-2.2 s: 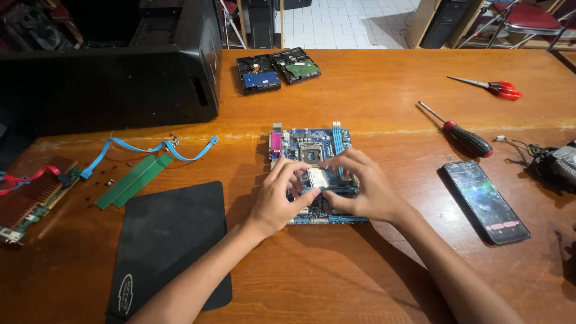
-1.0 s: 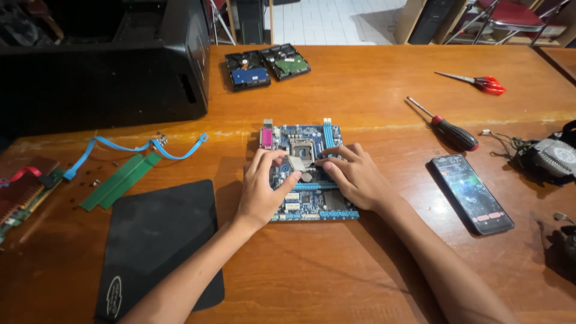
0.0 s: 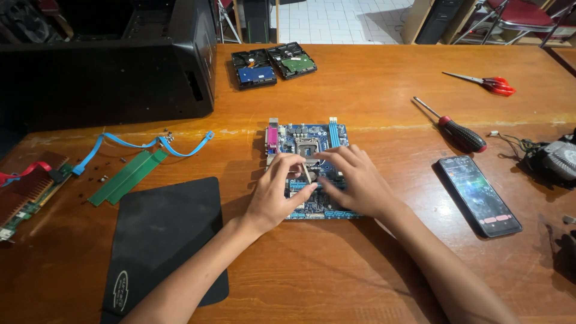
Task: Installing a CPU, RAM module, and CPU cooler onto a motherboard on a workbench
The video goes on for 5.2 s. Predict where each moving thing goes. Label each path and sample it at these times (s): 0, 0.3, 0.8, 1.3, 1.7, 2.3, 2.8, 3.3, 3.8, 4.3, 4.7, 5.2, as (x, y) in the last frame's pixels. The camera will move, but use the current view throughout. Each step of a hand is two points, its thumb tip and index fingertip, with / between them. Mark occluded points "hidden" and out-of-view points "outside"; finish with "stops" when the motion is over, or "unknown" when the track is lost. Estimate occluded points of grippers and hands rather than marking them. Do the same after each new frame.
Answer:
square silver CPU: (306, 173) (296, 169) (295, 173) (296, 176) (296, 175) (293, 175) (296, 193) (296, 209) (294, 174) (305, 176) (310, 177) (317, 181)
blue motherboard: (312, 169) (312, 169) (312, 169) (312, 169) (312, 169) (312, 169) (314, 185) (312, 204) (314, 219) stops
left hand: (313, 186)/(303, 163) (308, 178)/(301, 156) (307, 180)/(301, 161) (305, 186)/(302, 165) (306, 185)/(301, 164) (304, 185)/(297, 164) (309, 202)/(298, 185) (309, 219)/(300, 202) (300, 191)/(296, 160) (304, 194)/(302, 162) (302, 194)/(304, 163) (289, 187)/(296, 166)
right hand: (318, 181)/(312, 158) (329, 168)/(323, 161) (326, 162)/(325, 166) (324, 169)/(326, 163) (327, 124)/(330, 122) (324, 121)/(327, 123) (325, 138)/(322, 130) (326, 153)/(323, 147) (325, 159)/(326, 155) (309, 190)/(307, 167) (310, 192)/(311, 167) (318, 193)/(317, 171)

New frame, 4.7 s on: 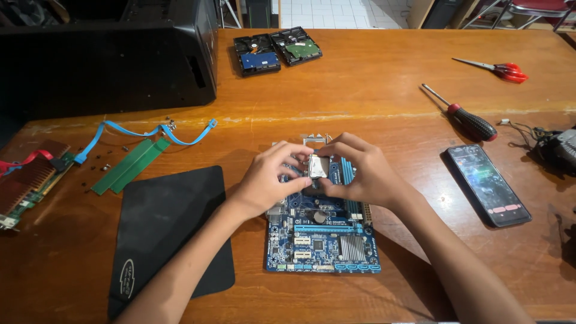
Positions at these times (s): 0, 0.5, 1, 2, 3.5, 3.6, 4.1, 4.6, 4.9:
square silver CPU: (318, 167) (324, 170) (319, 180) stops
left hand: (309, 183)/(312, 151) (295, 177)/(302, 156) (297, 174)/(307, 167) (305, 191)/(307, 172) (302, 191)/(304, 175) (302, 190)/(304, 175) (302, 191)/(304, 176) (301, 189)/(307, 173) (295, 170)/(304, 160)
right hand: (318, 181)/(319, 156) (325, 183)/(324, 160) (322, 193)/(320, 170) (319, 195)/(315, 175) (320, 194)/(315, 175) (320, 194)/(314, 174) (320, 195)/(315, 175) (324, 180)/(324, 170) (341, 157)/(337, 138)

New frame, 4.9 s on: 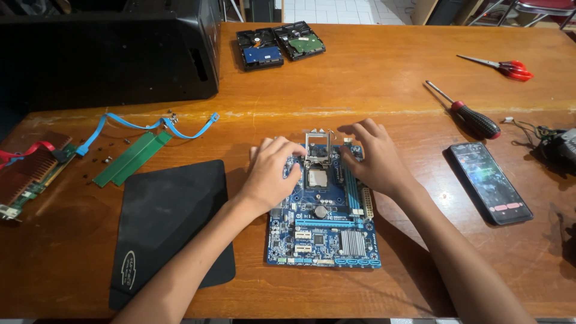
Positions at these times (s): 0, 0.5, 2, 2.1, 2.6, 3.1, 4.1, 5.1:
left hand: (296, 165)/(305, 155) (295, 165)/(302, 140) (309, 188)/(310, 165) (308, 187)/(309, 164) (309, 186)/(310, 165) (309, 188)/(310, 164) (281, 150)/(289, 137) (282, 155)/(288, 139)
right hand: (342, 152)/(339, 133) (337, 148)/(332, 130) (331, 148)/(328, 145) (334, 142)/(331, 137) (331, 142)/(330, 133) (334, 142)/(330, 134) (352, 149)/(336, 161) (338, 182)/(346, 193)

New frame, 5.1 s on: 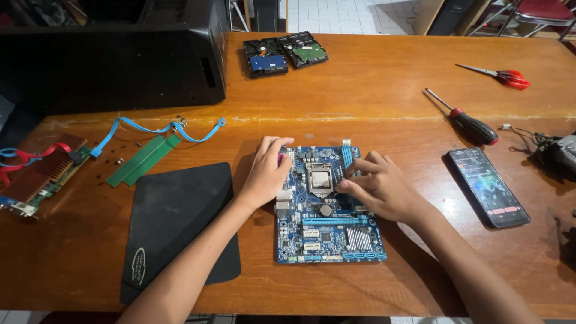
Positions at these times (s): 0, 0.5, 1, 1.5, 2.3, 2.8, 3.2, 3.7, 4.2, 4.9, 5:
blue motherboard: (328, 202) (328, 202) (328, 202) (328, 202) (328, 171) (311, 148) (285, 145) (291, 146) (307, 151) (302, 172) (300, 174)
left hand: (287, 158)/(293, 144) (287, 157)/(293, 143) (287, 158)/(292, 143) (288, 158)/(293, 141) (287, 140)/(274, 132) (282, 129)/(288, 135) (254, 133)/(305, 147) (280, 144)/(298, 159) (285, 143)/(290, 142) (273, 145)/(270, 144) (273, 148)/(267, 146)
right hand: (340, 185)/(348, 195) (343, 192)/(348, 200) (357, 175)/(338, 186) (350, 185)/(350, 196) (374, 139)/(372, 134) (378, 118)/(371, 89) (318, 121)/(316, 75) (294, 187)/(291, 169) (322, 195)/(311, 171) (328, 205)/(328, 205) (328, 203)/(328, 205)

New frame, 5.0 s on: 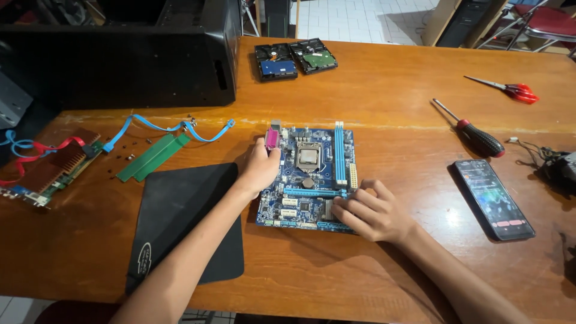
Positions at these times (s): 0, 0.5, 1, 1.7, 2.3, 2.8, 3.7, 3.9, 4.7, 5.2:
blue motherboard: (308, 177) (308, 177) (306, 176) (307, 179) (317, 188) (328, 189) stops
green RAM stick: (147, 157) (147, 157) (147, 157) (147, 157) (147, 157) (147, 157) (150, 150) (148, 144) (163, 127) (356, 153)
left hand: (282, 150)/(275, 148) (281, 149)/(269, 140) (281, 147)/(272, 138) (288, 151)/(265, 137) (290, 162)/(273, 144) (239, 145)/(247, 133) (140, 160)/(145, 154) (130, 152)/(137, 148) (167, 145)/(175, 135) (353, 172)/(352, 150)
right hand: (335, 206)/(334, 208) (336, 207)/(337, 206) (335, 236)/(333, 215) (341, 237)/(352, 173) (357, 185)/(357, 163) (365, 178)/(362, 163) (367, 177)/(363, 169) (368, 177)/(362, 168) (362, 212)/(354, 203) (373, 178)/(361, 175)

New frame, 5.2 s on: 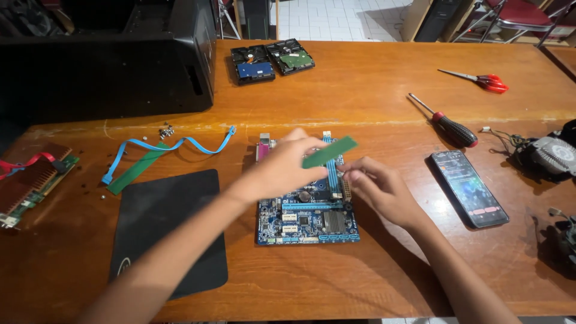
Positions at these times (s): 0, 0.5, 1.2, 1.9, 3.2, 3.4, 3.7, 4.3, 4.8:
green RAM stick: (329, 152) (375, 167) (359, 183) (362, 176) (339, 151) stops
left hand: (329, 171)/(328, 149) (341, 108)/(341, 109) (332, 131)/(330, 135) (332, 131)/(329, 131) (323, 126)/(323, 136) (323, 125)/(323, 135) (324, 126)/(323, 136) (325, 127)/(322, 137) (325, 123)/(319, 139)
right hand: (350, 176)/(339, 174) (371, 153)/(370, 165) (341, 176)/(330, 190) (353, 164)/(348, 173) (336, 161)/(343, 158) stops

